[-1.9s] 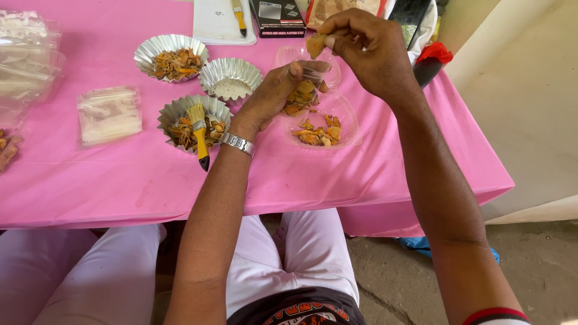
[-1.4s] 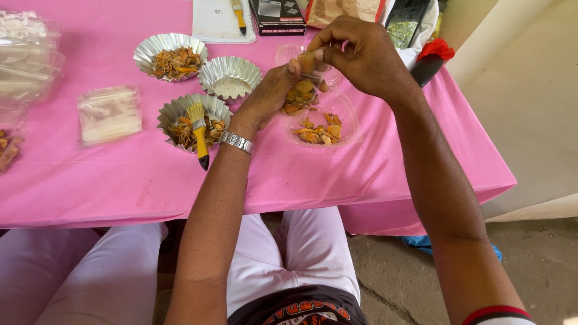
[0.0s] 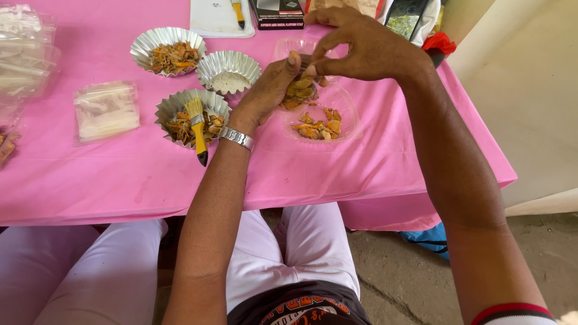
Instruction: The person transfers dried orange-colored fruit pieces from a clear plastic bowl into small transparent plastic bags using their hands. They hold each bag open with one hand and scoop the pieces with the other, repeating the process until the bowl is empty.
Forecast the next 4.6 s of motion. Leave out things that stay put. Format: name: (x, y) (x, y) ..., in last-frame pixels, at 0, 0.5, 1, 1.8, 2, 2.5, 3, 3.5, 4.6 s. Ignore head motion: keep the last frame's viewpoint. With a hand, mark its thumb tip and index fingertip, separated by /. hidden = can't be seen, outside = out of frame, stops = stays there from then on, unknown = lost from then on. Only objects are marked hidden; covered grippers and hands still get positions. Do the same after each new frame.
long thin dried fruit slice: hidden hidden hidden (345, 53) (330, 28) (308, 48) (306, 58) (306, 53) hidden
left hand: (295, 56)/(325, 73) (295, 55)/(324, 69) (290, 51)/(314, 60) (287, 48)/(318, 53) (288, 47)/(317, 60) (290, 51)/(325, 66) (292, 50)/(324, 63) (291, 51)/(325, 60) (289, 51)/(324, 66)
right hand: (313, 71)/(311, 68) (313, 66)/(303, 58) (324, 120)/(322, 118) (372, 48)/(375, 54) (363, 21)/(365, 24) (326, 32)/(327, 35) (310, 49)/(313, 47) (314, 39)/(306, 44) (312, 46)/(307, 51)

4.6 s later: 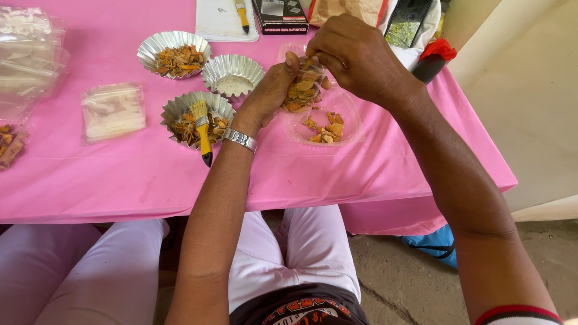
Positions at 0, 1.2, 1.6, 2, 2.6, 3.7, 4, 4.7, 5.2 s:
rounded dried fruit slice: hidden hidden (337, 127) (337, 127) (342, 117) (309, 60) (308, 57) hidden hidden
left hand: (294, 54)/(327, 69) (302, 60)/(322, 86) (295, 54)/(327, 62) (287, 52)/(320, 68) (291, 52)/(321, 66) (296, 52)/(329, 77) (298, 51)/(329, 67) (297, 52)/(329, 74) (289, 53)/(320, 75)
right hand: (316, 49)/(312, 54) (310, 74)/(305, 72) (337, 52)/(318, 42) (336, 114)/(333, 109) (346, 119)/(345, 118) (316, 55)/(314, 49) (315, 51)/(315, 45) (309, 67)/(301, 63) (339, 114)/(336, 104)

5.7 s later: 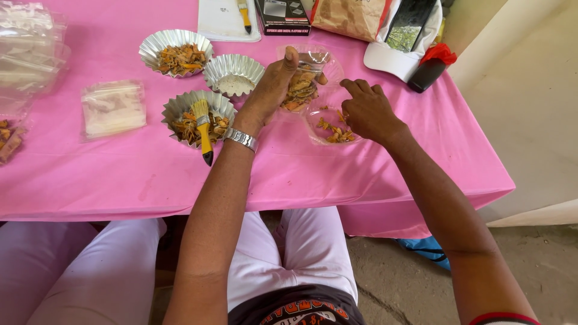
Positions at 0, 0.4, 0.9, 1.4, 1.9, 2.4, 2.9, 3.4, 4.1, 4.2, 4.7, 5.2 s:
small clear plastic bag of dried fruit: (303, 82) (304, 84) (304, 84) (311, 89) (309, 91) (307, 95) (307, 93) (305, 91) (302, 77) stops
oblong dried fruit piece: (344, 118) (350, 127) (350, 124) (337, 47) (318, 68) (312, 90) (314, 89) (310, 90) hidden hidden hidden hidden
orange dried fruit strip: hidden hidden hidden hidden hidden hidden hidden hidden hidden hidden (338, 138) (351, 99)
left hand: (291, 53)/(325, 78) (292, 54)/(323, 66) (296, 56)/(323, 69) (303, 57)/(334, 71) (302, 60)/(330, 76) (304, 60)/(334, 66) (303, 59)/(332, 84) (301, 55)/(332, 71) (285, 47)/(322, 54) (285, 48)/(322, 55) (285, 47)/(322, 56) (289, 51)/(325, 61)
right hand: (353, 119)/(353, 116) (350, 125)/(349, 118) (350, 124)/(351, 122) (330, 41)/(329, 34) (315, 62)/(313, 58) (317, 78)/(314, 79) (316, 85)/(310, 79) (309, 87)/(312, 85) (353, 110)/(347, 109) (351, 129)/(348, 129) (343, 141)/(336, 137) (362, 96)/(347, 92)

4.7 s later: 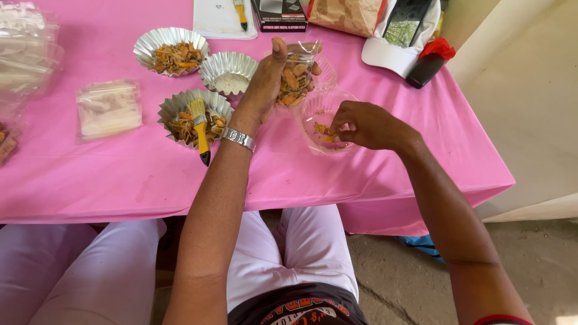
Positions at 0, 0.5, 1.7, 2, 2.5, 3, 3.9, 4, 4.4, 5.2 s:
small clear plastic bag of dried fruit: (297, 76) (299, 78) (305, 88) (305, 89) (304, 86) stops
orange dried fruit strip: (335, 135) (347, 96) (321, 63) (323, 67) (309, 68) (306, 70) (305, 69) (307, 65) hidden hidden
left hand: (277, 44)/(317, 53) (282, 48)/(320, 57) (302, 57)/(335, 68) (302, 57)/(336, 69) (297, 51)/(329, 73) (295, 52)/(327, 65) (294, 51)/(328, 71) (294, 51)/(328, 71) (295, 51)/(328, 83) (291, 50)/(331, 60)
right hand: (339, 138)/(333, 135) (358, 93)/(343, 89) (329, 48)/(319, 48) (330, 51)/(318, 50) (310, 53)/(301, 52) (324, 57)/(306, 55) (307, 63)/(308, 57) (309, 55)/(314, 58) (312, 60)/(303, 62) (314, 39)/(305, 56)

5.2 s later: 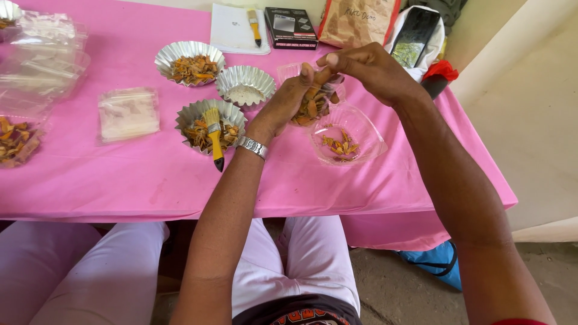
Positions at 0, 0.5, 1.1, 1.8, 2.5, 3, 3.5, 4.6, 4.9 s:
left hand: (305, 69)/(340, 79) (306, 67)/(333, 93) (302, 62)/(334, 88) (299, 59)/(334, 82) (299, 63)/(337, 73) (294, 58)/(334, 80) (294, 58)/(333, 83) (287, 61)/(334, 63) (287, 63)/(334, 65)
right hand: (327, 59)/(317, 74) (315, 81)/(313, 85) (311, 69)/(318, 83) (306, 72)/(316, 83) (310, 62)/(307, 78) (303, 58)/(304, 73) (296, 63)/(299, 80) (357, 153)/(346, 145) (352, 147)/(347, 145)

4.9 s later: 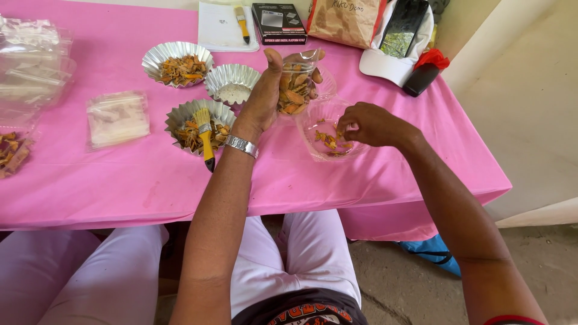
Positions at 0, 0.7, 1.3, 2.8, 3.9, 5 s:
small dried fruit sliver: (340, 137) (349, 51) (318, 50) (320, 71) hidden hidden
left hand: (271, 54)/(321, 56) (276, 55)/(324, 59) (280, 57)/(330, 66) (286, 58)/(322, 66) (279, 56)/(325, 57) (277, 55)/(325, 58)
right hand: (344, 139)/(340, 136) (345, 62)/(340, 50) (320, 41)/(316, 38) (324, 58)/(319, 58) (358, 64)/(352, 58) (341, 134)/(344, 135)

